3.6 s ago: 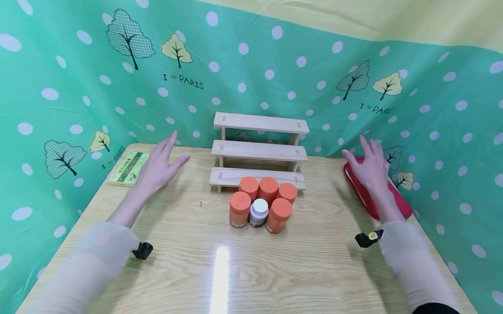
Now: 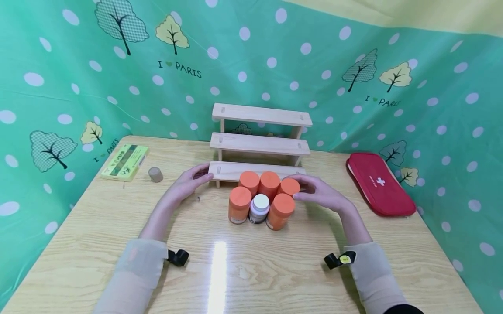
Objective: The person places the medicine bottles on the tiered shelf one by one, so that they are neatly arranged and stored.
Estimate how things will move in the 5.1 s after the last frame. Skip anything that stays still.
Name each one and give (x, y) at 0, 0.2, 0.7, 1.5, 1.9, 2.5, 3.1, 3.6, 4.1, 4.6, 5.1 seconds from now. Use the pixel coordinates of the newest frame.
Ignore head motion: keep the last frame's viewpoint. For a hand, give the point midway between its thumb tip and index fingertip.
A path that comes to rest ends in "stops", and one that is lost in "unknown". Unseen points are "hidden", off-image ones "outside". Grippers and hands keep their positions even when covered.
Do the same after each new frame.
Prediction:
orange medicine bottle: (288, 188) (290, 188) (296, 187) (305, 169) (301, 150) (284, 114) (264, 94) (243, 92) stops
right hand: (286, 190) (287, 189) (297, 181) (309, 159) (304, 138) (285, 98) (261, 77) (240, 74) (236, 77) (237, 78) (264, 83)

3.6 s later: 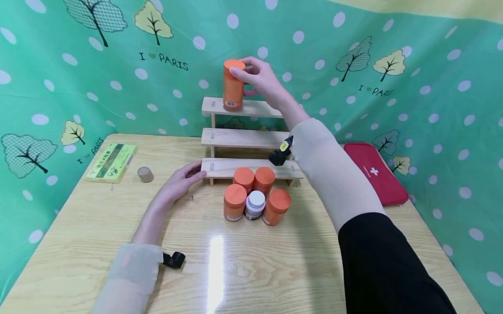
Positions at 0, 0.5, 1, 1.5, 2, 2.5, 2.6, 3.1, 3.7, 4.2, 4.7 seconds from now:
right hand: (229, 66) (225, 69) (226, 71) (255, 75) (281, 96) (288, 138) (288, 147) (288, 170) (285, 191) (278, 199) (276, 202)

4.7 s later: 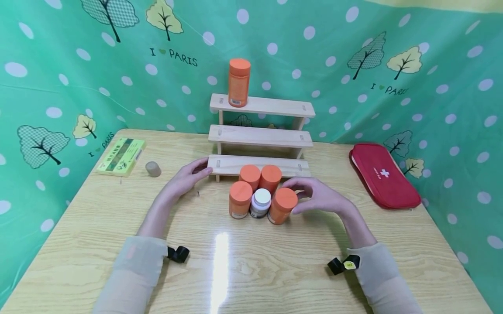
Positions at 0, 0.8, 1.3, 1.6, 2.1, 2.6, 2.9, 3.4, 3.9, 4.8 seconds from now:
orange medicine bottle: (282, 206) (292, 196) (304, 173) (308, 153) (300, 111) (284, 86) (279, 81) (268, 85) stops
right hand: (282, 201) (295, 188) (308, 164) (312, 142) (304, 96) (285, 69) (278, 63) (267, 66) (266, 69) (284, 76)

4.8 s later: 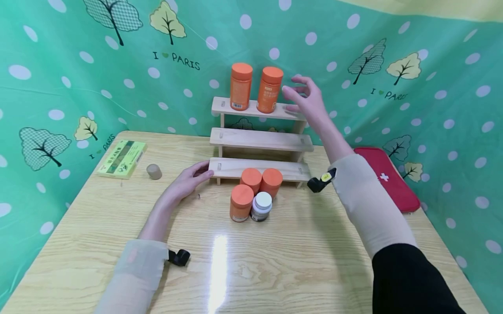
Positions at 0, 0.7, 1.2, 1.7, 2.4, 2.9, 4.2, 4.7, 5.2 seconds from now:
orange medicine bottle: (271, 182) (271, 182) (271, 182) (271, 182) (271, 182) (271, 182) (287, 171) (299, 148) (303, 119)
right hand: (286, 80) (305, 126) (293, 154) (282, 163) (270, 176) (268, 179) (291, 161) (306, 136) (309, 103)

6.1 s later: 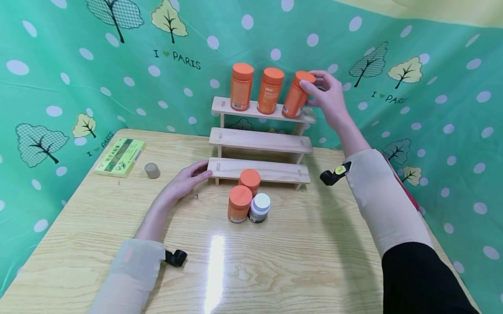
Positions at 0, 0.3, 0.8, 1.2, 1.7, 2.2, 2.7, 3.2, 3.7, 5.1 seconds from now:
right hand: (302, 76) (301, 77) (299, 77) (299, 77) (300, 76) (320, 92) (296, 143) (278, 171) (270, 183) (257, 205)

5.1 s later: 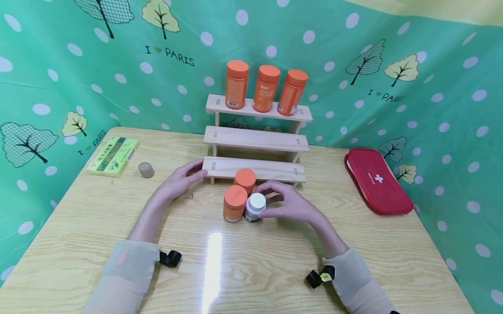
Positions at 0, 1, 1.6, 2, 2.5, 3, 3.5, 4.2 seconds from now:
small white medicine bottle: (255, 208) (260, 203) (274, 181) (274, 159) (262, 134) (249, 120) (240, 122) (233, 125)
right hand: (253, 206) (259, 199) (274, 174) (275, 150) (261, 122) (246, 107) (236, 109) (229, 114)

